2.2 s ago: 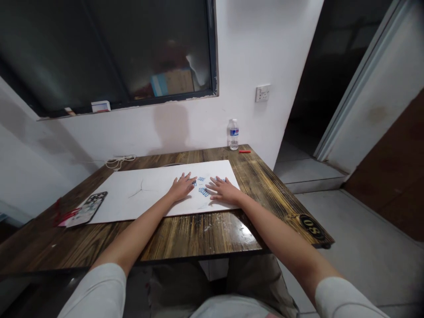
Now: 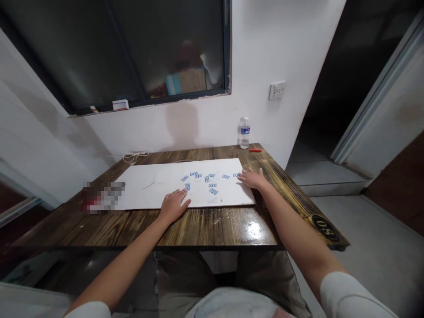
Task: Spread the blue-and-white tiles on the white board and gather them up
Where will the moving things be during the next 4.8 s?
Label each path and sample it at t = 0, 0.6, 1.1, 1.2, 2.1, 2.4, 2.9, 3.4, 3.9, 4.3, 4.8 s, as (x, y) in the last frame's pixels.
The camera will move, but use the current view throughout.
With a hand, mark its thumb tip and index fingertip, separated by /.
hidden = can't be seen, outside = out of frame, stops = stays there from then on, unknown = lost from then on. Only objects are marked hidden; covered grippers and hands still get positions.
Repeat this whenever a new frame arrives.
right hand: (237, 177)/(236, 175) (225, 186)/(223, 179) (223, 187)/(219, 181) (223, 187)/(219, 182) (223, 188)/(220, 185) (223, 188)/(220, 186) (223, 190)/(218, 188) (223, 189)/(220, 183) (223, 189)/(221, 183) (224, 189)/(220, 183) (220, 199)/(214, 194)

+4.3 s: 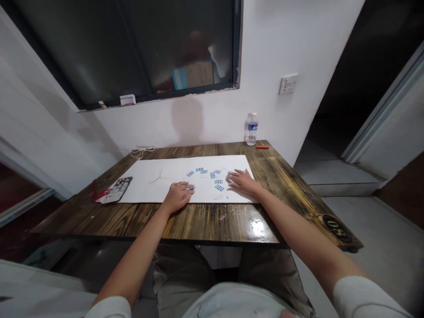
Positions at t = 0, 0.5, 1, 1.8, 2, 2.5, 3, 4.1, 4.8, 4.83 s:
left hand: (190, 195)/(195, 193) (193, 198)/(198, 193) (199, 199)/(203, 192) (220, 178)/(222, 173) (218, 180)/(219, 174) (217, 182)/(218, 175) (214, 176)/(215, 170) (199, 198)/(200, 201) (185, 194)/(199, 189) (185, 194)/(199, 189)
right hand: (229, 185)/(225, 179) (226, 194)/(219, 189) (225, 193)/(221, 190) (221, 185)/(219, 177) (222, 181)/(220, 177) (224, 171)/(223, 171) (231, 177)/(224, 176) (219, 201)/(217, 196) (220, 201)/(220, 201) (220, 201)/(220, 201)

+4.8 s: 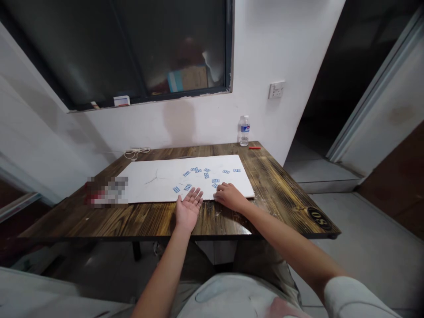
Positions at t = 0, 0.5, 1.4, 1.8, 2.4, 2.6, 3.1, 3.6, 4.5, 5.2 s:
blue-and-white tile: hidden (209, 197) (203, 197) (200, 197) (200, 197) (200, 197) (201, 197) (201, 197) (201, 197) (206, 197)
blue-and-white tile: (215, 185) (215, 185) (215, 185) (216, 185) (215, 186) (215, 188) (214, 191) (214, 196) (213, 193) (208, 197)
left hand: (182, 192)/(196, 188) (199, 196)/(200, 194) (204, 199)/(201, 198) (201, 197)/(198, 199) (201, 197)/(198, 199) (201, 197)/(198, 200) (201, 197)/(199, 200) (202, 198)/(199, 200) (204, 198)/(203, 204) (207, 200)/(207, 204)
right hand: (216, 199)/(216, 199) (213, 197)/(212, 198) (216, 188)/(217, 193) (218, 187)/(218, 186) (214, 200)/(216, 188) (215, 200)/(215, 191) (217, 199)/(215, 195) (216, 198)/(214, 197) (218, 192)/(217, 194) (213, 203)/(210, 202)

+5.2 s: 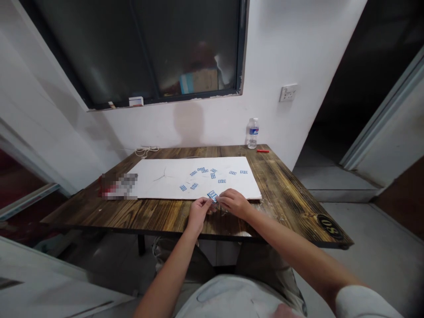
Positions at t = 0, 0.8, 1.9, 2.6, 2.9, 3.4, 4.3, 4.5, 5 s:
blue-and-white tile: (244, 171) (244, 171) (244, 171) (246, 172) (251, 170) (230, 182) (217, 198) hidden hidden
right hand: (219, 202)/(216, 201) (219, 204)/(212, 201) (244, 170)/(242, 170) (245, 173)/(254, 172) (249, 169)/(254, 171) (233, 186)/(235, 188) (219, 203)/(223, 207) (219, 203)/(221, 204) (221, 199)/(221, 200)

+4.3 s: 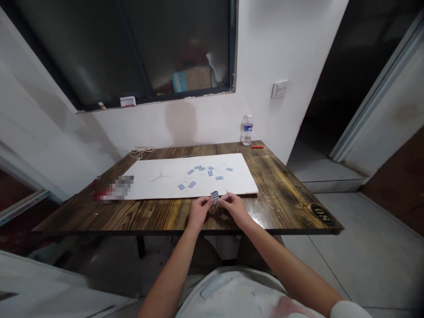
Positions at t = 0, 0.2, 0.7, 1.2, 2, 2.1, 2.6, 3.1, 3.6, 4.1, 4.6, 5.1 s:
blue-and-white tile: (229, 169) (229, 169) (229, 169) (228, 169) (228, 169) (228, 170) (228, 170) (223, 171) (216, 190) (214, 195) hidden hidden
right hand: (218, 200)/(222, 203) (218, 200)/(220, 201) (219, 196)/(219, 197) (231, 169)/(231, 169) (232, 171)/(231, 170) (231, 171)/(231, 169) (228, 173)/(232, 171) (224, 172)/(225, 171) (218, 191)/(219, 193) (216, 197)/(219, 200) stops

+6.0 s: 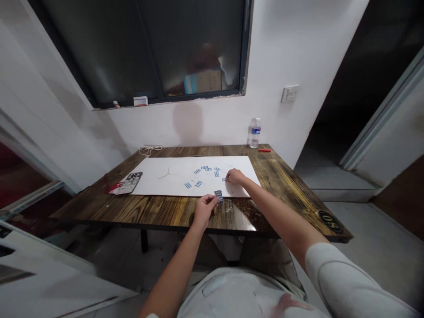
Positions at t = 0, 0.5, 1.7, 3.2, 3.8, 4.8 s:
blue-and-white tile: (219, 195) (219, 196) (219, 196) (222, 195) (225, 195) (228, 192)
blue-and-white tile: (225, 179) (226, 180) (225, 180) (222, 193) hidden hidden
right hand: (226, 181)/(226, 180) (226, 182)/(226, 179) (226, 183)/(225, 180) (223, 198)/(226, 199) (225, 197)/(228, 200) (227, 194)/(230, 196)

